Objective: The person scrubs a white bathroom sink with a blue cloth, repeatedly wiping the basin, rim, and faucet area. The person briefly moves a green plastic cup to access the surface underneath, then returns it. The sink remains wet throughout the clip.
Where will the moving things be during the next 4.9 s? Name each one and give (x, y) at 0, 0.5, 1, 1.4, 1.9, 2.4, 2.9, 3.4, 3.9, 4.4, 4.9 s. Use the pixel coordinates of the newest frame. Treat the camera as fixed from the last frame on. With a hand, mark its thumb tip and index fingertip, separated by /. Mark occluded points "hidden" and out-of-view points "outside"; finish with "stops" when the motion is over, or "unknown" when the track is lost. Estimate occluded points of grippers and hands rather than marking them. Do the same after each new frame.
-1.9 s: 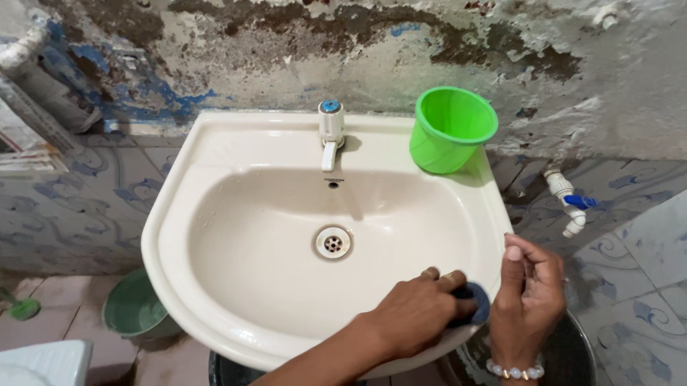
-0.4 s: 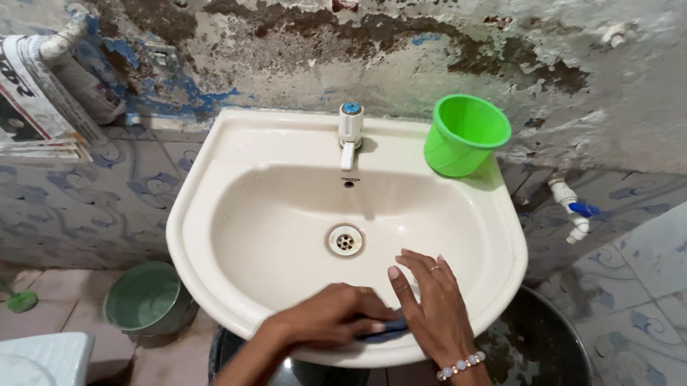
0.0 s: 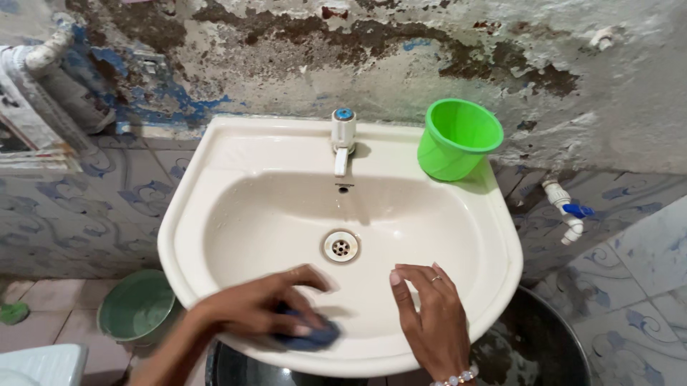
blue cloth: (308, 332) (359, 339) (395, 322) (238, 263) (252, 328) (250, 159) (277, 150) (206, 237) (347, 329) (318, 272) (332, 286)
left hand: (304, 335)/(317, 330) (347, 343)/(354, 333) (394, 322)/(391, 313) (237, 269)/(234, 263) (238, 334)/(263, 314) (245, 161)/(245, 150) (268, 155)/(276, 144) (189, 261)/(213, 232) (338, 330)/(358, 323) (326, 314)/(319, 316) (310, 313)/(329, 300)
right hand: (395, 274)/(396, 276) (403, 273)/(398, 278) (409, 269)/(400, 279) (411, 273)/(402, 284) (414, 271)/(403, 285) (415, 276)/(403, 294) (413, 272)/(403, 290) (413, 271)/(404, 290) (415, 271)/(404, 285) (412, 270)/(401, 285) (418, 270)/(405, 291)

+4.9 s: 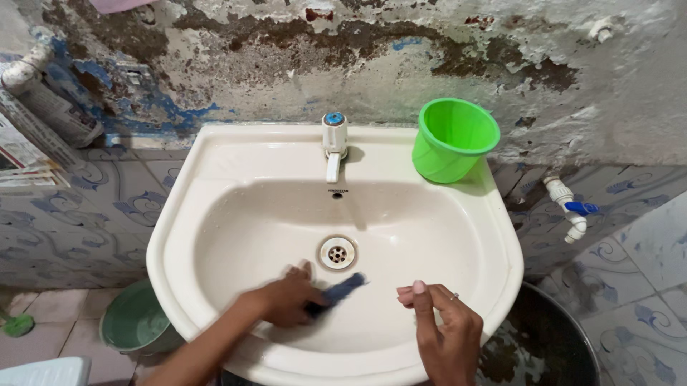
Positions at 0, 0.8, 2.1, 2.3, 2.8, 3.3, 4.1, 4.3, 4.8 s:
blue cloth: (333, 295) (376, 316) (413, 286) (403, 258) (305, 245) (308, 266) (313, 305) (407, 330) (292, 328)
left hand: (311, 323)/(330, 309) (356, 332)/(380, 324) (398, 297)/(412, 286) (393, 270)/(404, 262) (291, 246)/(298, 245) (364, 239)/(366, 236) (305, 308)/(301, 305) (398, 330)/(401, 323) (291, 332)/(302, 326)
right hand: (418, 279)/(406, 300) (430, 281)/(414, 296) (423, 292)/(409, 311) (423, 293)/(410, 311) (425, 293)/(411, 308) (424, 291)/(410, 310) (413, 283)/(403, 300) (422, 281)/(409, 292) (416, 280)/(405, 296)

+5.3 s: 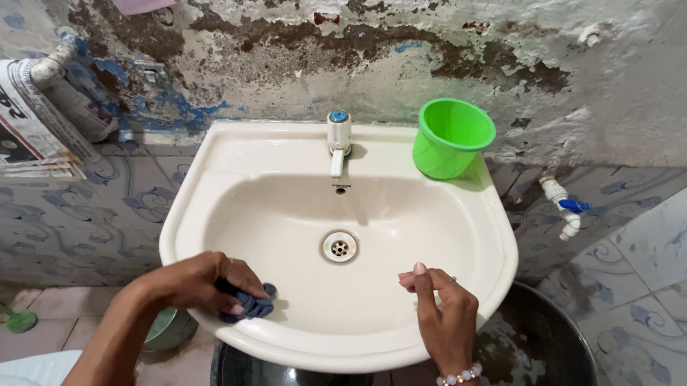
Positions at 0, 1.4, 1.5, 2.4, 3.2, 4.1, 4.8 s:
blue cloth: (247, 302) hidden hidden (384, 301) (325, 279) (284, 243) (325, 314)
left hand: (245, 315)/(273, 298) (280, 284)/(284, 279) (325, 310)/(327, 300) (375, 310)/(383, 299) (311, 285)/(312, 280) (289, 269)/(287, 263) (323, 318)/(311, 317)

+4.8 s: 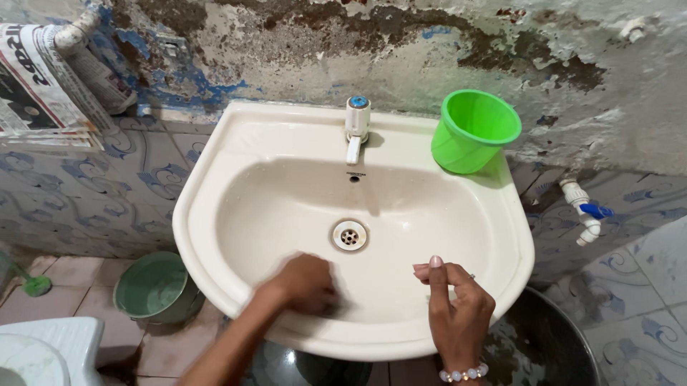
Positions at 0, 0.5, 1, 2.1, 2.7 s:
blue cloth: (335, 301) (298, 311) (489, 291) (442, 312) (390, 248)
left hand: (332, 306)/(320, 303) (271, 327)/(285, 318) (479, 296)/(481, 287) (425, 323)/(447, 309) (386, 237)/(380, 245)
right hand: (437, 260)/(423, 273) (473, 270)/(443, 274) (514, 273)/(485, 266) (499, 260)/(517, 216) (444, 228)/(464, 201)

